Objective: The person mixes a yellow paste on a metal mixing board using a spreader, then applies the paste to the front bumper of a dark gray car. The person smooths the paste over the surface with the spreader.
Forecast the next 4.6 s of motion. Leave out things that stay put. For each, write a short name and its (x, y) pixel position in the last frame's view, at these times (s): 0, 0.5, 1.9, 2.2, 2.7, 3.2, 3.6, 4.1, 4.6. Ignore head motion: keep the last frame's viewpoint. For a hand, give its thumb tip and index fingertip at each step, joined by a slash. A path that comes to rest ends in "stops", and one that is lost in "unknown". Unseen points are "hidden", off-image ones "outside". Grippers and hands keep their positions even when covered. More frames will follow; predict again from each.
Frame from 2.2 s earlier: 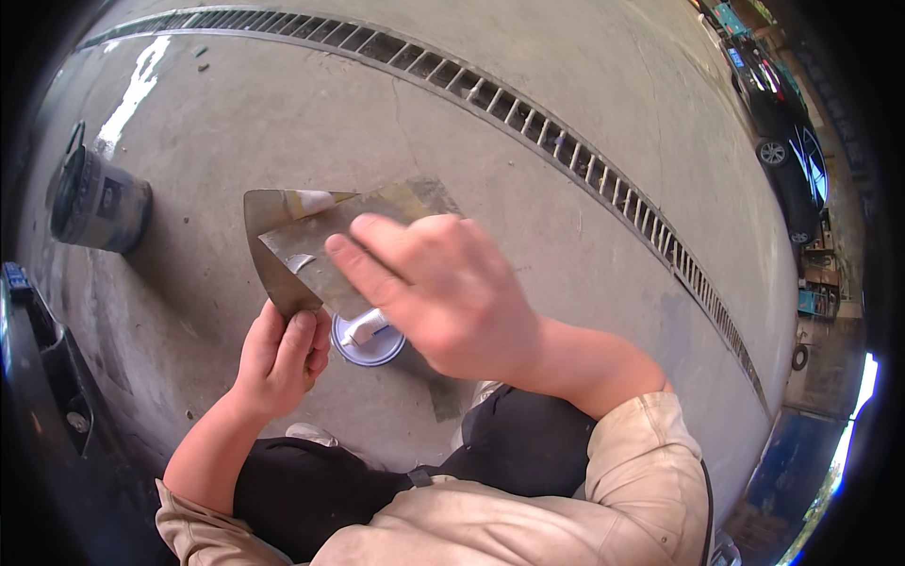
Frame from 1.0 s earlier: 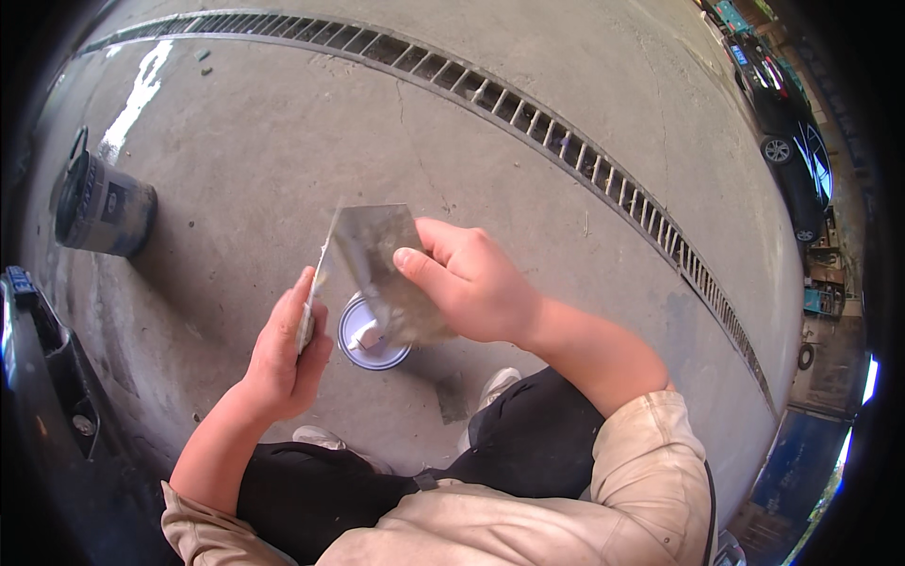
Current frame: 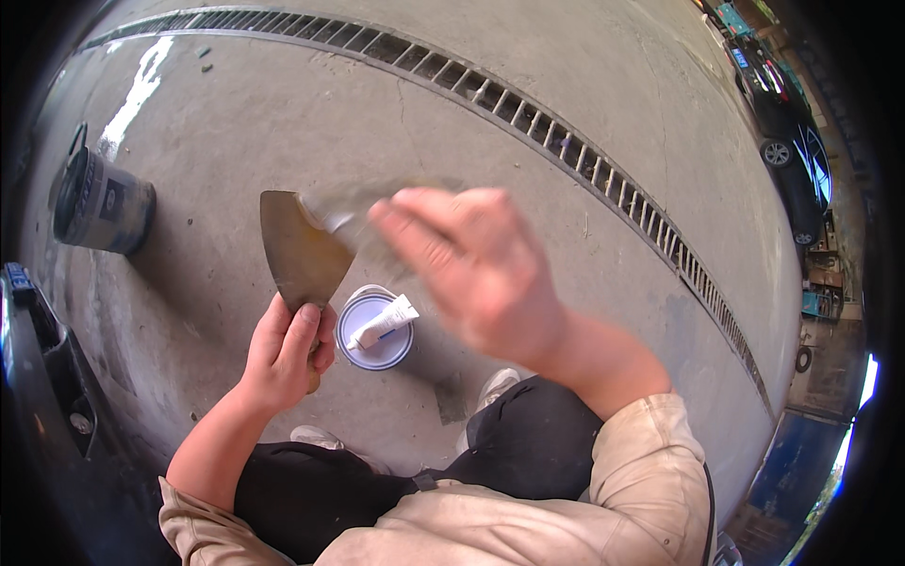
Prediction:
triangular metal putty knife: (304, 262) (292, 282) (319, 295) (299, 268) (293, 245) (302, 287) (351, 289) (329, 292) (284, 278)
rectangular metal spreader: (375, 215) (345, 261) (348, 250) (360, 233) (341, 268) (343, 245) (400, 298) (370, 252) (345, 256)
left hand: (307, 305)/(324, 308) (311, 310)/(323, 310) (311, 329)/(333, 335) (302, 310)/(320, 308) (307, 311)/(318, 311) (298, 335)/(313, 336) (309, 322)/(322, 259) (316, 328)/(334, 337) (302, 302)/(316, 309)
right hand: (428, 263)/(387, 215) (397, 302)/(350, 256) (423, 270)/(380, 242) (421, 266)/(381, 229) (391, 304)/(347, 258) (414, 271)/(362, 240) (393, 242)/(366, 262) (423, 260)/(394, 219) (398, 298)/(352, 258)

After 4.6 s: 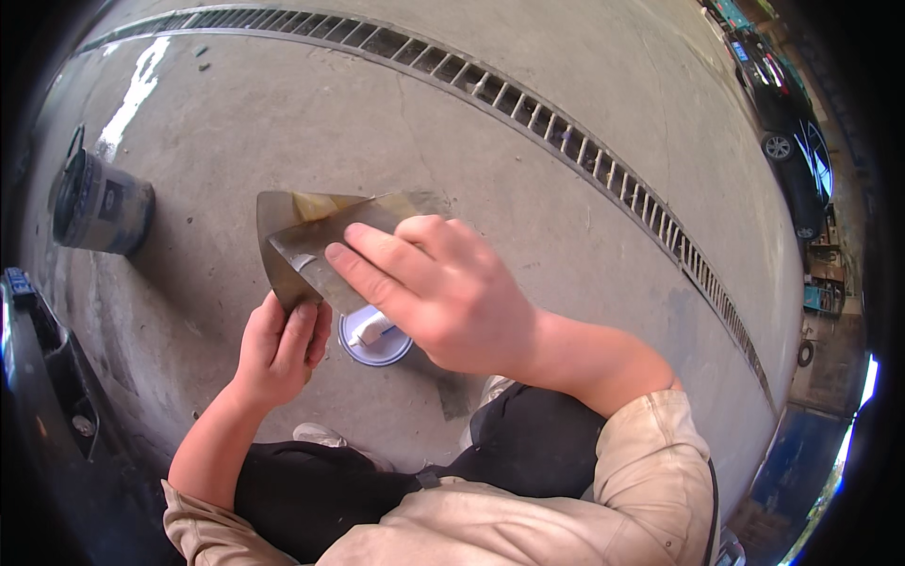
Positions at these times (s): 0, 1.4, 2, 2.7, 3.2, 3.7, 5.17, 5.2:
triangular metal putty knife: (283, 273) (348, 285) (311, 280) (292, 290) (305, 293) (354, 292) (303, 229) (304, 224)
rectangular metal spreader: (344, 249) (395, 286) (349, 243) (332, 255) (326, 252) (393, 287) (335, 259) (333, 258)
left hand: (302, 298)/(315, 304) (304, 313)/(310, 250) (307, 316)/(320, 325) (318, 310)/(322, 304) (319, 321)/(324, 319) (313, 321)/(319, 258) (324, 307)/(330, 299) (324, 308)/(331, 298)
right hand: (399, 292)/(351, 251) (389, 233)/(366, 252) (417, 252)/(375, 230) (381, 298)/(343, 254) (401, 270)/(350, 237) (384, 235)/(361, 257) (392, 286)/(348, 238) (392, 286)/(348, 239)

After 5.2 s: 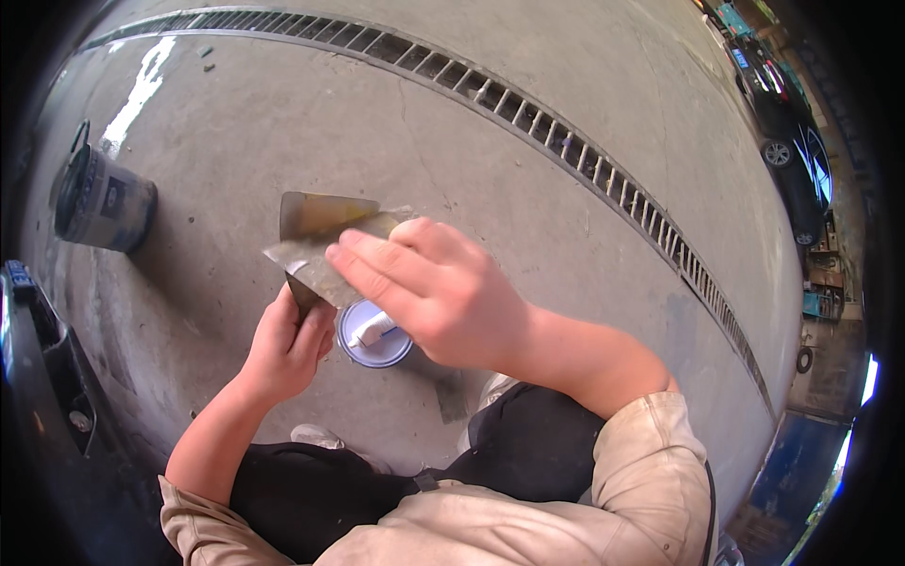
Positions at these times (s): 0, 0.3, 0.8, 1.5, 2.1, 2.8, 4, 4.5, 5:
triangular metal putty knife: (307, 224) (307, 277) (329, 275) (319, 273) (291, 274) (298, 290) (310, 260) (299, 223) (298, 287)
rectangular metal spreader: (337, 255) (338, 235) (383, 264) (350, 230) (336, 245) (326, 246) (370, 215) (334, 257) (324, 247)
left hand: (326, 306)/(332, 297) (320, 312)/(328, 308) (315, 310)/(312, 245) (318, 317)/(325, 323) (317, 296)/(324, 293) (310, 312)/(315, 321) (309, 307)/(312, 318) (315, 297)/(321, 304) (317, 306)/(319, 318)
right hand: (394, 284)/(352, 236) (413, 256)/(363, 220) (385, 243)/(372, 257) (411, 255)/(371, 223) (383, 294)/(342, 250) (396, 268)/(353, 236) (426, 239)/(397, 211) (385, 291)/(342, 244) (389, 278)/(345, 244)

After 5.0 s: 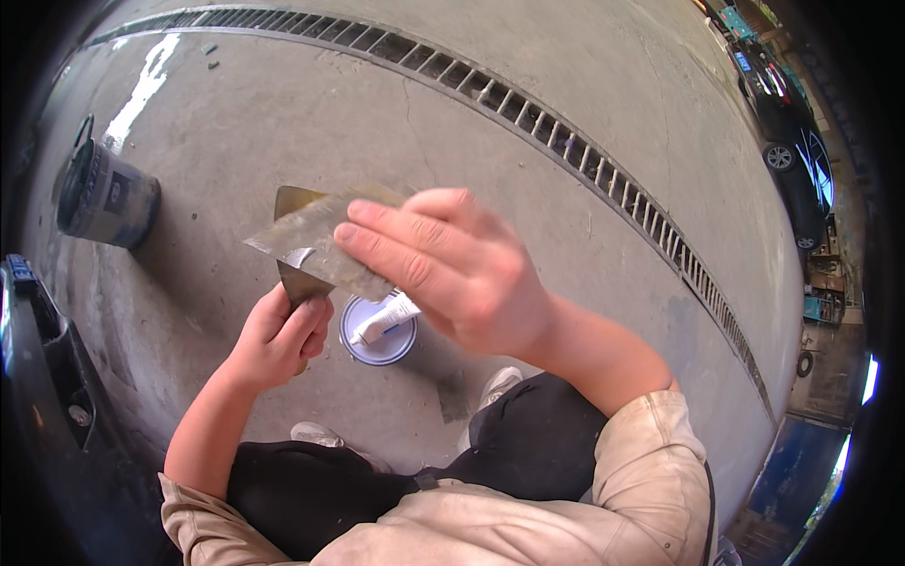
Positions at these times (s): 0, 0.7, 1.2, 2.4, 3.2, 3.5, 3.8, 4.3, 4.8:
triangular metal putty knife: (301, 282) (342, 266) (321, 287) (303, 270) (330, 256) (333, 285) (321, 251) (294, 266) (311, 274)
rectangular metal spreader: (330, 241) (390, 270) (341, 241) (329, 229) (403, 253) (364, 244) (395, 200) (337, 240) (330, 232)
left hand: (320, 301)/(322, 313) (311, 284)/(314, 225) (325, 303)/(333, 309) (319, 293)/(326, 296) (309, 282)/(313, 231) (334, 311)/(337, 328) (319, 295)/(321, 310) (318, 291)/(324, 290) (317, 306)/(323, 309)
right hand: (394, 272)/(351, 237) (403, 222)/(376, 235) (413, 256)/(375, 224) (388, 267)/(343, 228) (425, 203)/(404, 216) (420, 248)/(376, 225) (437, 233)/(406, 195) (386, 286)/(344, 243) (392, 260)/(352, 227)

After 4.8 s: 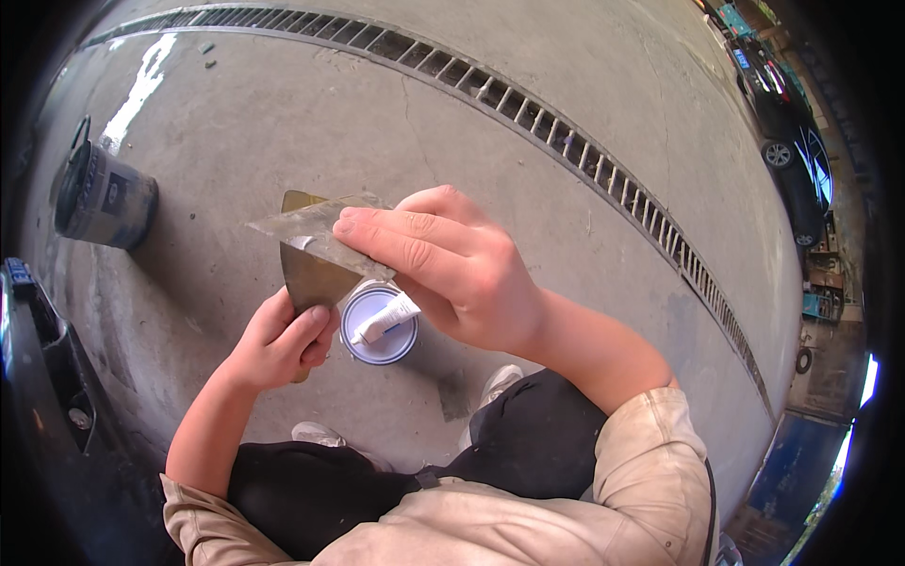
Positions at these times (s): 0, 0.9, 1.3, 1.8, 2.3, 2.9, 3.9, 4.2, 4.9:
triangular metal putty knife: (311, 275) (336, 250) (323, 252) (312, 217) (312, 266) (333, 261) (298, 217) (293, 264) (288, 252)
rectangular metal spreader: (332, 233) (466, 152) (384, 207) (339, 258) (342, 228) (384, 275) (339, 253) (336, 234) (382, 226)
left hand: (318, 307)/(324, 310) (336, 298)/(332, 313) (320, 301)/(326, 316) (323, 290)/(329, 297) (316, 297)/(321, 306) (302, 284)/(309, 220) (319, 288)/(325, 283) (318, 289)/(323, 286) (303, 303)/(309, 306)
right hand: (395, 261)/(355, 228) (483, 187)/(462, 154) (440, 240)/(407, 201) (392, 297)/(348, 251) (415, 251)/(370, 211) (391, 218)/(388, 247) (381, 289)/(340, 241) (387, 276)/(348, 226) (411, 244)/(387, 219)

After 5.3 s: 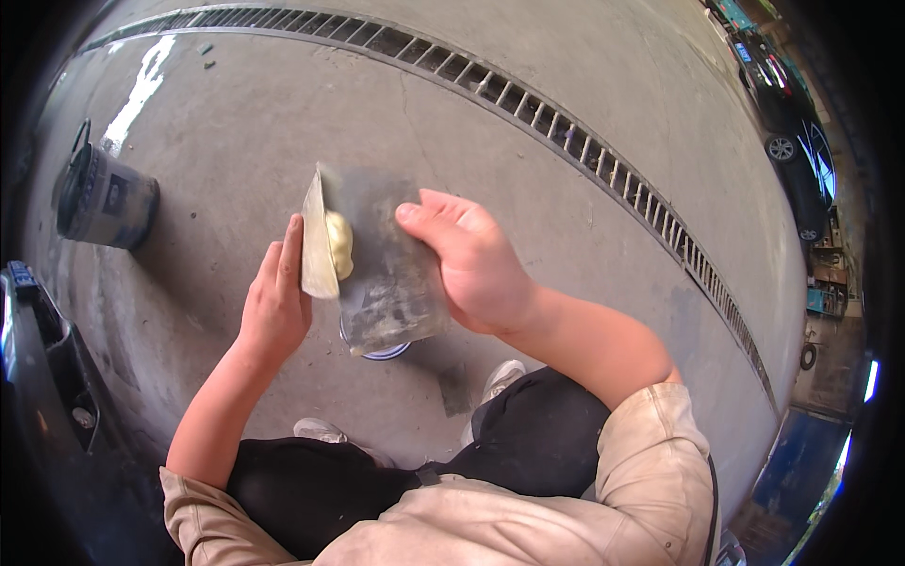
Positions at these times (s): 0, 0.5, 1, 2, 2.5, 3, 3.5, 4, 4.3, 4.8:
triangular metal putty knife: (317, 243) (320, 243) (305, 216) (118, 286) hidden hidden hidden hidden hidden hidden
rectangular metal spreader: (385, 259) (374, 195) (338, 245) (462, 169) hidden hidden hidden hidden hidden hidden
left hand: (299, 271)/(300, 218) (317, 293)/(322, 300) (321, 281)/(326, 282) unknown
right hand: (403, 199)/(386, 221) (428, 222)/(391, 189) (380, 281)/(338, 239) outside/(388, 132) unknown

